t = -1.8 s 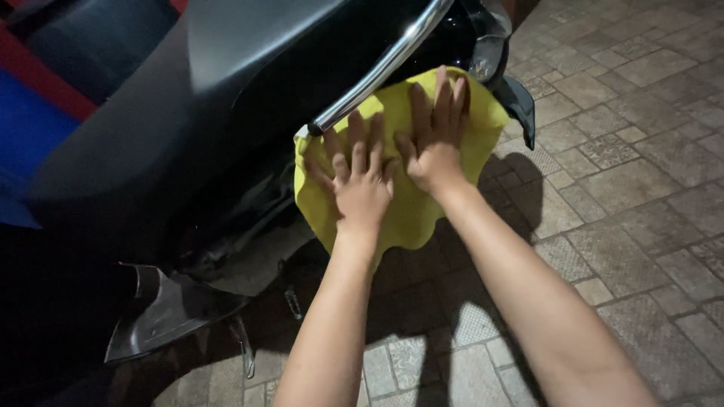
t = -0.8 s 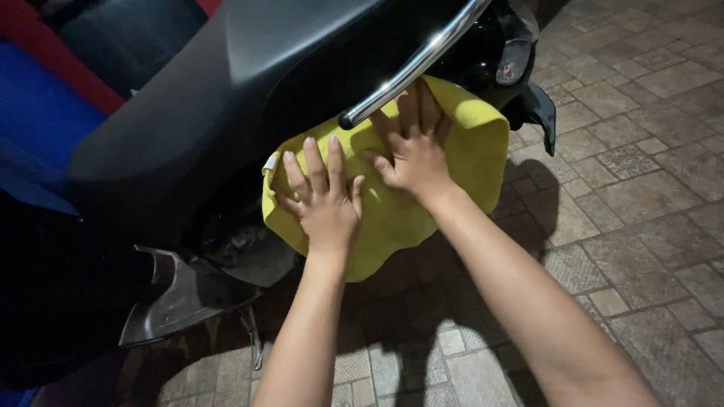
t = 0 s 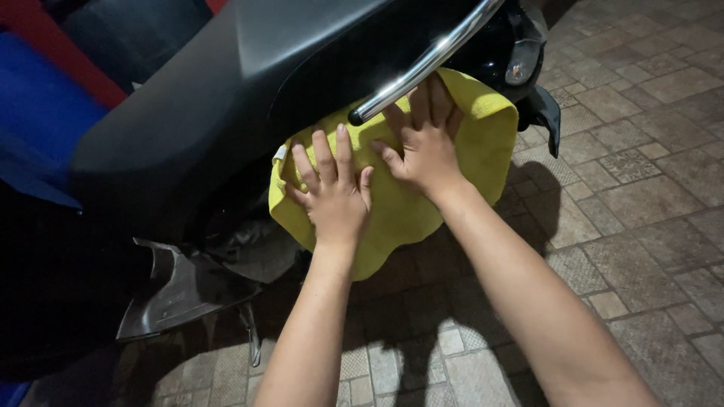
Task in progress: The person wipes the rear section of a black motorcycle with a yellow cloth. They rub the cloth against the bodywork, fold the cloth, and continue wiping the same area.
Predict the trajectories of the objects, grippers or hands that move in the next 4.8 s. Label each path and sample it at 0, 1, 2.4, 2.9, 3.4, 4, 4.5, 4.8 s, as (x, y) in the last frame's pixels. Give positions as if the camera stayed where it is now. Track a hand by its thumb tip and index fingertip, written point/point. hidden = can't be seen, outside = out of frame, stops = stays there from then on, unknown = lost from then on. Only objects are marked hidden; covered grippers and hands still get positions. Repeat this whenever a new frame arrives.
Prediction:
yellow cloth: (393, 175) (406, 167) (389, 177) (426, 161) (421, 172) (374, 202) (326, 221) (300, 220)
left hand: (371, 167)/(344, 129) (385, 164)/(360, 135) (359, 173)/(340, 136) (404, 149)/(388, 116) (399, 168)/(400, 134) (357, 196)/(351, 169) (310, 217)/(291, 190) (287, 219)/(260, 196)
right hand: (370, 153)/(378, 98) (387, 143)/(399, 85) (374, 154)/(383, 98) (417, 122)/(431, 75) (423, 139)/(456, 96) (365, 182)/(395, 128) (322, 204)/(326, 159) (300, 206)/(295, 164)

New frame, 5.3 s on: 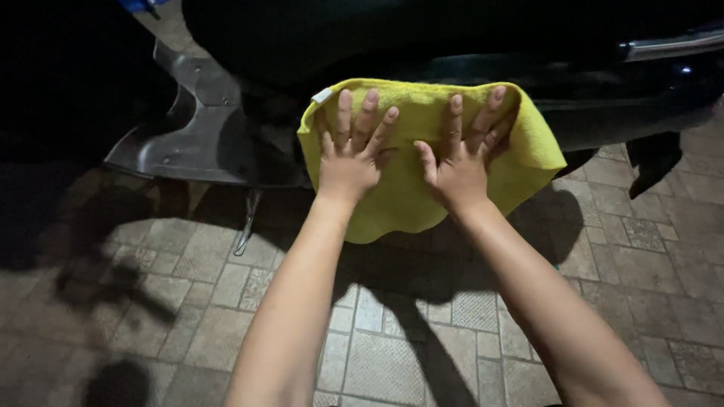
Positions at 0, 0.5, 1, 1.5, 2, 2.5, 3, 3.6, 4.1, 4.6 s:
yellow cloth: (419, 156) (403, 150) (400, 155) (394, 156) (404, 145) (438, 137) (456, 137) (413, 166) (407, 155) (423, 138)
left hand: (400, 146)/(400, 109) (384, 148)/(380, 111) (377, 149)/(364, 111) (369, 150)/(349, 105) (381, 140)/(354, 95) (412, 133)/(398, 84) (420, 140)/(413, 93) (392, 156)/(384, 118) (377, 148)/(353, 104) (383, 133)/(360, 86)
right hand: (415, 143)/(454, 97) (403, 137)/(431, 94) (397, 139)/(414, 97) (378, 144)/(395, 95) (399, 125)/(405, 86) (439, 118)/(482, 69) (471, 124)/(531, 72) (421, 161)/(463, 108) (416, 146)/(448, 94) (433, 121)/(465, 67)

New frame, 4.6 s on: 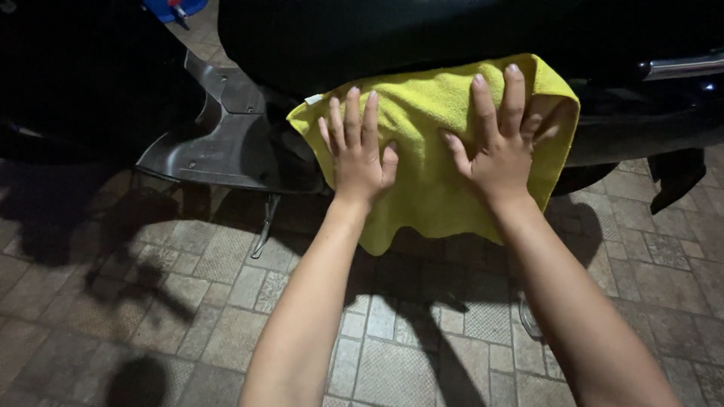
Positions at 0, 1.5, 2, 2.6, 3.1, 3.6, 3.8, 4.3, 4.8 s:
yellow cloth: (433, 149) (453, 171) (440, 173) (415, 171) (421, 161) (445, 158) (459, 157) (444, 167) (427, 167)
left hand: (395, 144)/(373, 98) (420, 167)/(417, 126) (412, 165)/(401, 125) (390, 165)/(373, 124) (388, 162)/(371, 106) (419, 141)/(396, 98) (433, 143)/(423, 103) (429, 155)/(418, 117) (404, 158)/(396, 113)
right hand: (443, 133)/(476, 82) (469, 155)/(524, 113) (454, 160)/(503, 117) (427, 165)/(469, 120) (428, 149)/(467, 98) (458, 139)/(494, 88) (474, 140)/(516, 89) (461, 151)/(476, 111) (419, 162)/(438, 117)

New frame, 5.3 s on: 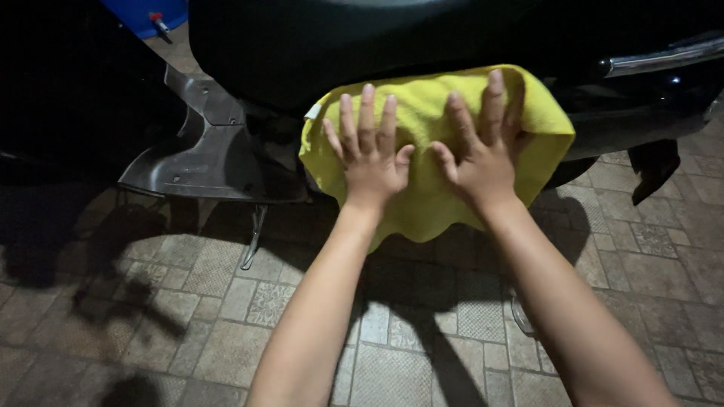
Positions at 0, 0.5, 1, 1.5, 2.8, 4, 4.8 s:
yellow cloth: (430, 153) (428, 168) (403, 181) (404, 183) (406, 268) (380, 279) (402, 242)
left hand: (414, 145)/(391, 100) (421, 163)/(409, 126) (394, 171)/(381, 138) (343, 149)/(331, 108) (340, 186)/(334, 192) (405, 197)/(400, 197) (345, 190)/(357, 159)
right hand: (430, 144)/(449, 97) (430, 156)/(458, 113) (416, 171)/(428, 132) (462, 137)/(456, 109) (461, 183)/(462, 200) (430, 207)/(433, 220) (474, 204)/(486, 178)

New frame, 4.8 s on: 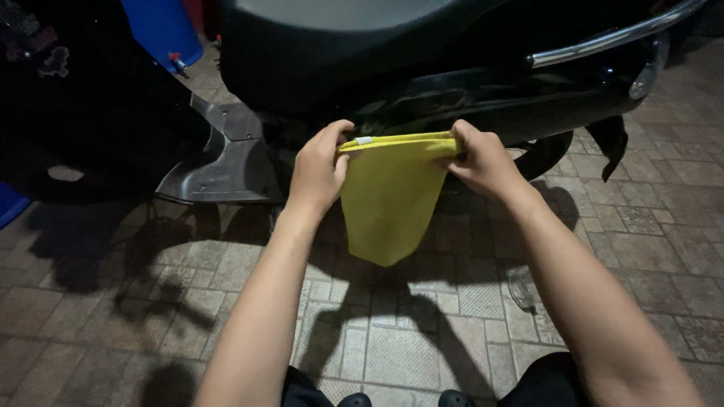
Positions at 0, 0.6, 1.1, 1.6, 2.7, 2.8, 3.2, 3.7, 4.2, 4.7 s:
yellow cloth: (393, 194) (400, 181) (417, 191) (430, 194) (397, 161) (392, 162) (388, 169) (392, 185) (383, 193) (397, 183)
left hand: (348, 156)/(355, 131) (335, 147)/(344, 138) (373, 169)/(329, 130) (407, 224)/(394, 162) (365, 151)/(347, 116) (355, 146)/(340, 115) (337, 131)/(322, 112) (349, 159)/(352, 131) (337, 169)/(341, 156) (348, 165)/(347, 168)
right hand: (445, 166)/(451, 144) (454, 143)/(435, 132) (459, 123)/(449, 118) (446, 117)/(445, 121) (423, 174)/(456, 92) (423, 183)/(455, 91) (437, 128)/(444, 90) (436, 175)/(438, 124) (440, 167)/(431, 153) (465, 144)/(450, 129)

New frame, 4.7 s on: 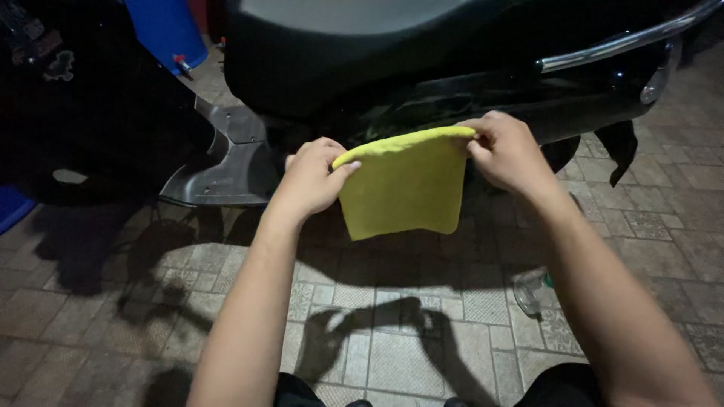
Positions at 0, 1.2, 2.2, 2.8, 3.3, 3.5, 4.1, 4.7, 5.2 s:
yellow cloth: (403, 183) (405, 191) (401, 171) (411, 183) (394, 203) (410, 187) (417, 198) stops
left hand: (354, 165)/(353, 168) (347, 134)/(351, 137) (361, 158)/(354, 127) (378, 186)/(375, 172) (386, 201)/(382, 187) (404, 208)/(409, 145) (408, 176)/(408, 180) (401, 201)/(397, 194) (408, 207)/(400, 199)
right hand: (471, 145)/(456, 129) (454, 124)/(458, 105) (426, 182)/(426, 137) (437, 198)/(437, 163) (437, 209)/(427, 182) (437, 195)/(424, 167) (419, 231)/(426, 214) (424, 193)/(420, 184) (422, 194)/(419, 182)

